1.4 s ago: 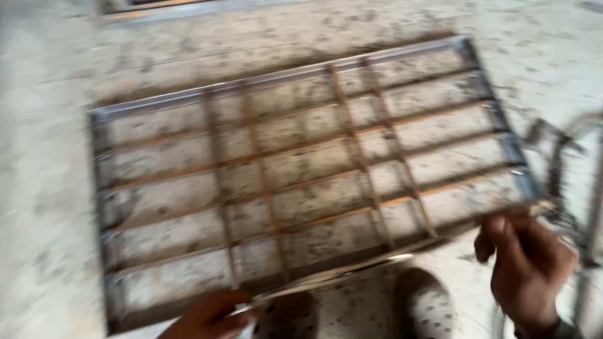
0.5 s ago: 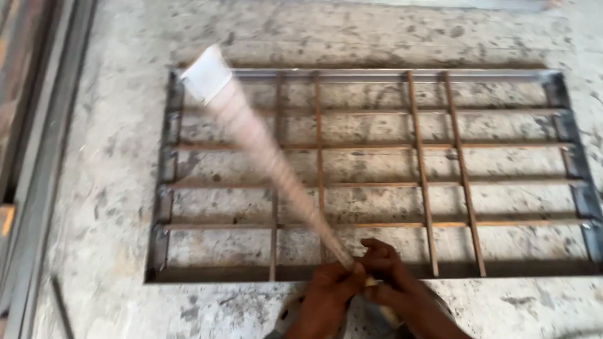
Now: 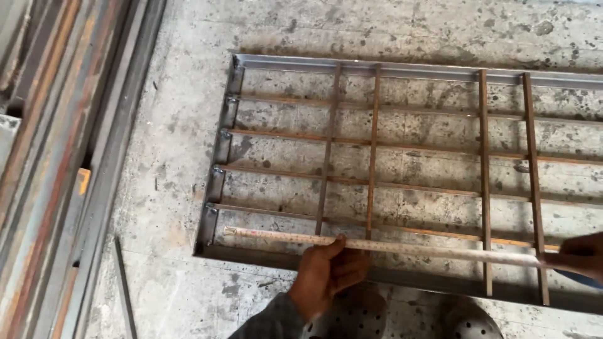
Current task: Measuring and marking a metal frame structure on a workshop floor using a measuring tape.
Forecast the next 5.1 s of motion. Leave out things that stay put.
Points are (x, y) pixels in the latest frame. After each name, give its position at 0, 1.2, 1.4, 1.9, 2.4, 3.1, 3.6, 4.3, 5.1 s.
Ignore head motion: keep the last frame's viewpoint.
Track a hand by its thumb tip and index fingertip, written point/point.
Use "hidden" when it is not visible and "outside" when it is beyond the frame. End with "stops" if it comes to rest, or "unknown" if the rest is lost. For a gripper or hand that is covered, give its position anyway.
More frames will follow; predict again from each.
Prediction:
measuring tape: (405, 249) (377, 255) (377, 255) (372, 259) (371, 257) (371, 258) (368, 262) (366, 257) (382, 263)
dark square steel rod: (328, 155) (340, 157) (341, 157) (352, 159) (357, 162) (351, 160) (346, 162) (329, 158) (337, 159)
small marking stick: hidden (325, 196) (326, 195) (339, 198) (340, 201) (334, 201) (331, 204) (314, 198) (322, 201)
left hand: (337, 234)/(351, 249) (344, 202)/(332, 206) (345, 203)/(332, 208) (357, 206)/(349, 205) (358, 207)/(354, 205) (352, 203)/(348, 201) (347, 203)/(343, 201) (331, 200)/(326, 198) (339, 202)/(334, 200)
right hand: (540, 257)/(560, 266) (512, 271)/(531, 281) (510, 271)/(533, 276) (524, 291)/(514, 276) (530, 290)/(509, 274) (506, 273)/(524, 279) (503, 277)/(521, 284) (506, 286)/(507, 276) (518, 284)/(540, 307)

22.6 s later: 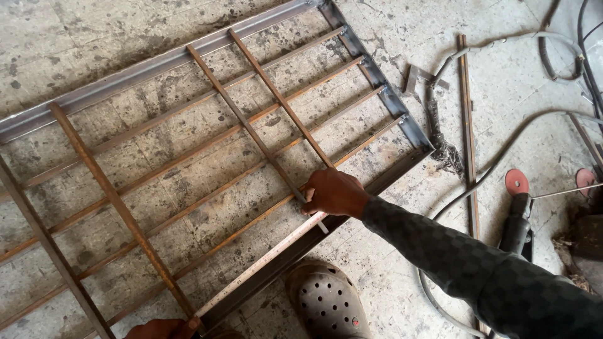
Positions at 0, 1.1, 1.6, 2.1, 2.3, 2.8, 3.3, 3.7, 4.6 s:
measuring tape: (259, 265) hidden (308, 236) (348, 191) (353, 186) (346, 188) (352, 185) stops
right hand: (303, 214)/(310, 205) (340, 167)/(338, 167) (420, 177)/(415, 180) (393, 196)/(390, 196) (379, 198)/(378, 193) (368, 197)/(368, 192) (363, 198)/(364, 195) stops

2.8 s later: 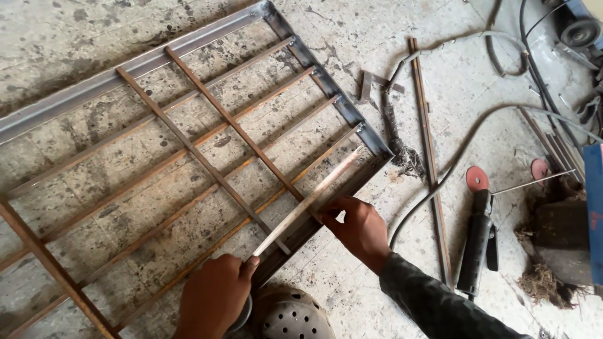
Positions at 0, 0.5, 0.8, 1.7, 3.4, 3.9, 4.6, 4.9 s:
right hand: (322, 219)/(323, 212) (318, 219)/(320, 216) (318, 219)/(320, 217) (315, 217)/(317, 214) (307, 216)/(312, 212) (306, 209)/(315, 213) (308, 224)/(312, 218) (311, 227)/(318, 221)

